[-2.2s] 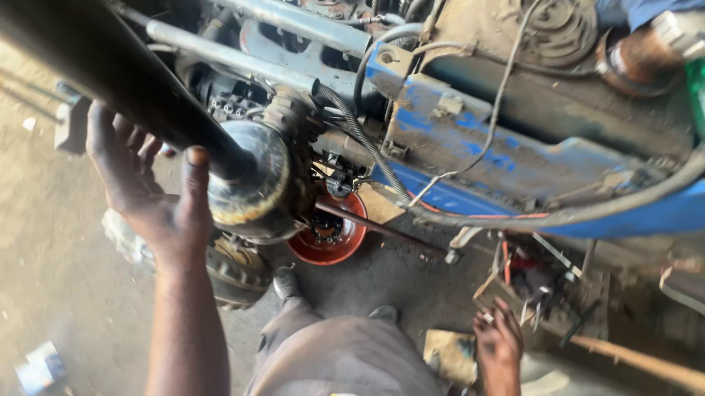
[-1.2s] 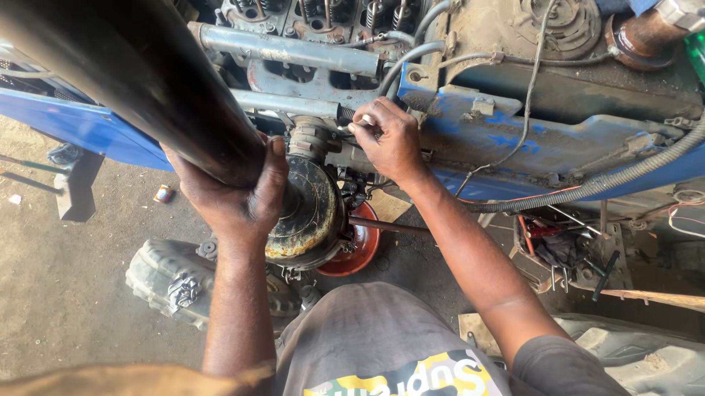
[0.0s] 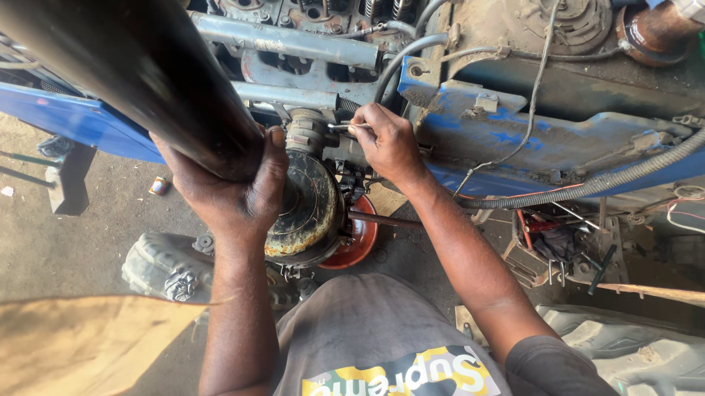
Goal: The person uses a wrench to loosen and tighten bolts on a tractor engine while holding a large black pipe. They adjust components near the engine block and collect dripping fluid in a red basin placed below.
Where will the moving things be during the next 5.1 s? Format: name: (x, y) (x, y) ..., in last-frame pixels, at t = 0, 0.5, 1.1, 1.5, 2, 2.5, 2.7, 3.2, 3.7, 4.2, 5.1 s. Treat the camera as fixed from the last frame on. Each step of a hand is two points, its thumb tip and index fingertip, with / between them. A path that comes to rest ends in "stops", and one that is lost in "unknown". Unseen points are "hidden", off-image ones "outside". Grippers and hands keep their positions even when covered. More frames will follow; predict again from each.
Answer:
small silver wrench: (349, 126) (354, 140) (352, 146) (348, 150) (365, 146) (348, 119) (343, 122) (341, 130) (353, 132) (350, 137) (342, 139)
left hand: (277, 138)/(170, 107) (277, 136)/(204, 119) (276, 138)/(197, 106) (276, 139)/(213, 119) (274, 140)/(200, 112) (280, 127)/(210, 105) (280, 127)/(211, 110) (276, 132)/(200, 102) (280, 131)/(204, 99) (277, 133)/(205, 107) (276, 132)/(213, 112)
right hand: (353, 125)/(360, 123) (363, 145)/(363, 139) (368, 164)/(365, 155) (359, 161)/(356, 158) (353, 157)/(358, 152) (346, 120)/(361, 87) (340, 120)/(351, 93) (341, 126)/(349, 122) (353, 131)/(367, 134) (366, 144)/(370, 146) (356, 141)/(350, 135)

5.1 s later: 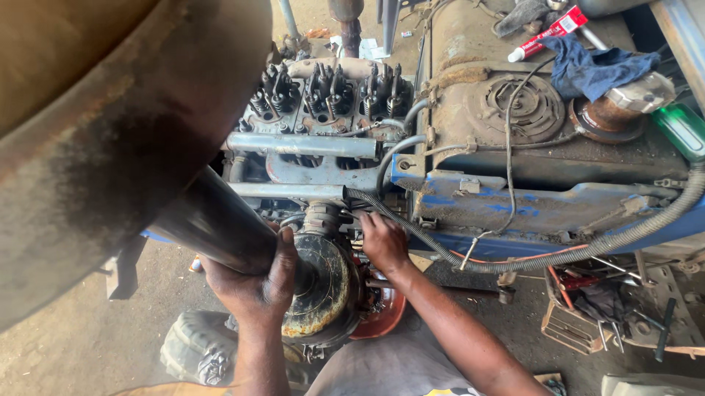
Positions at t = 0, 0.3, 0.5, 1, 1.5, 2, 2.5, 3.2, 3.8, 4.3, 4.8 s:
left hand: (287, 235)/(239, 224) (290, 233)/(239, 223) (287, 230)/(235, 220) (288, 235)/(237, 226) (288, 233)/(236, 224) (286, 232)/(232, 223) (287, 231)/(232, 221) (288, 234)/(233, 224) (286, 231)/(229, 219) stops
right hand: (368, 218)/(362, 213) (359, 227)/(350, 217) (365, 229)/(362, 232) (365, 219)/(365, 218) (363, 227)/(356, 223) (366, 222)/(362, 223) (364, 223)/(362, 223) (359, 228)/(354, 227) (365, 222)/(365, 224) (364, 222)/(359, 219) (367, 226)/(364, 224)

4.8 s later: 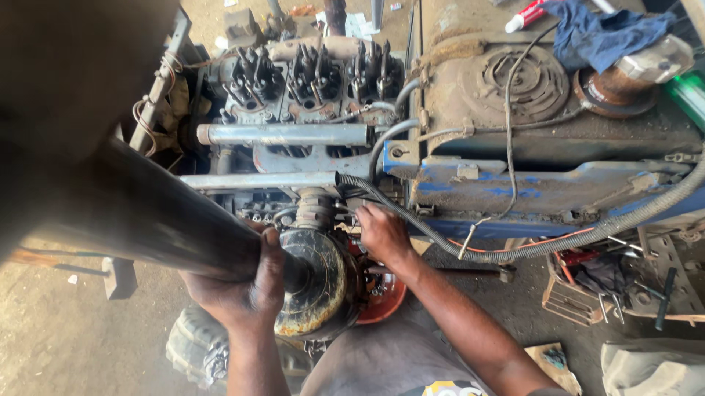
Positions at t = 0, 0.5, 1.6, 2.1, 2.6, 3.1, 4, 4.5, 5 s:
small silver wrench: (351, 212) (346, 213) (338, 191) (332, 187) (331, 188) (331, 190) (362, 211) (336, 202) (346, 207)
left hand: (272, 235)/(208, 224) (275, 236)/(219, 223) (271, 235)/(202, 221) (268, 256)/(226, 216) (264, 268)/(207, 223) (278, 204)/(273, 172) (326, 183)/(320, 176) stops
right hand: (362, 215)/(359, 213) (359, 210)/(354, 206) (348, 194)/(330, 179) (345, 195)/(330, 179) (344, 197)/(329, 182) (343, 199)/(330, 181) (355, 215)/(355, 212) (337, 199)/(339, 196) (360, 209)/(362, 211)

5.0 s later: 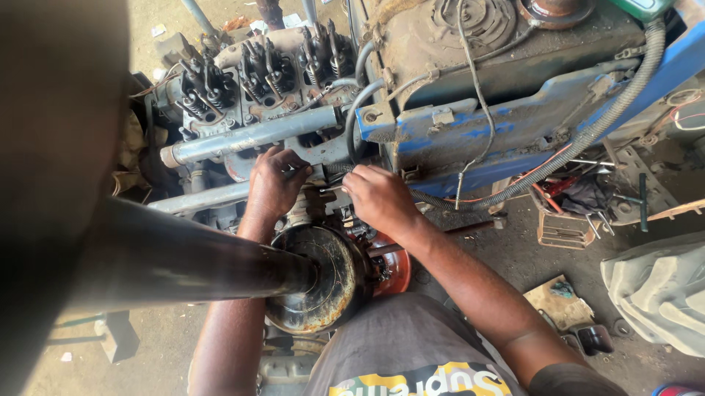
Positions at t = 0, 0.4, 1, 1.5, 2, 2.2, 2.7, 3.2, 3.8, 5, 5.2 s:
small silver wrench: (334, 189) (347, 196) (348, 198) (349, 196) (330, 189) (337, 191) (343, 193) (344, 198) (331, 189) (349, 201) (338, 189)
right hand: (348, 187)/(350, 188) (364, 202)/(368, 200) (366, 207)/(359, 202) (382, 204)/(369, 195) (364, 186)/(362, 191) (367, 196)/(360, 188) (363, 196)/(359, 193) (354, 205)/(351, 202) (356, 191)/(358, 201) (371, 203)/(365, 202) (362, 195)/(361, 194)

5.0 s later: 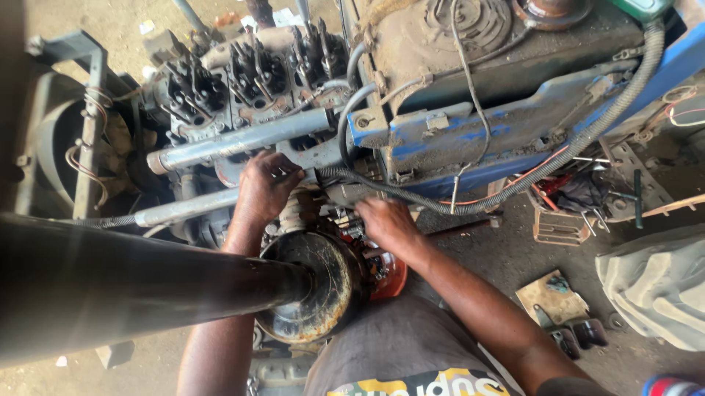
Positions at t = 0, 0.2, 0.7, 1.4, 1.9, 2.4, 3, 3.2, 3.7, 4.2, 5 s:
small silver wrench: (344, 205) (332, 193) (336, 196) (341, 200) (337, 199) (341, 197) (337, 198) (335, 199) (332, 199) (339, 207) (332, 215)
right hand: (366, 206)/(359, 205) (356, 199)/(355, 198) (333, 204)/(343, 210) (355, 206)/(353, 204) (361, 206)/(358, 208) (356, 214)/(358, 201) (346, 198)/(351, 193) (344, 202)/(348, 193) (351, 202)/(342, 194) (363, 217)/(354, 209) (342, 221)/(348, 215)

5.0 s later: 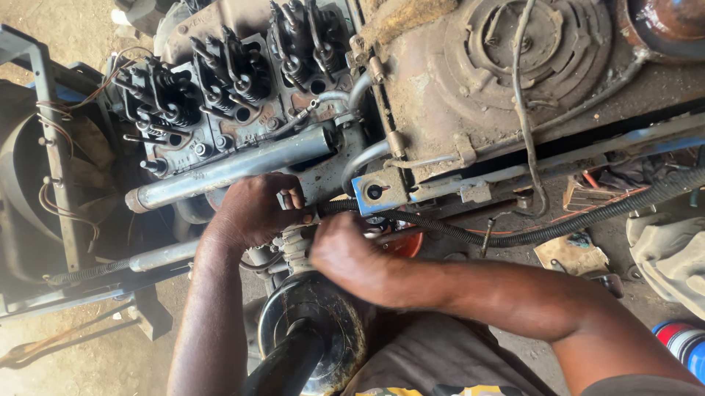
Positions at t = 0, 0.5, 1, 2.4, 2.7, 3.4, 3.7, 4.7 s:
right hand: (354, 252)/(360, 250) (348, 231)/(339, 223) (361, 233)/(367, 231) (359, 237)/(367, 237) (349, 248)/(359, 243) (350, 229)/(346, 220) (353, 245)/(351, 242) (337, 240)/(345, 242)

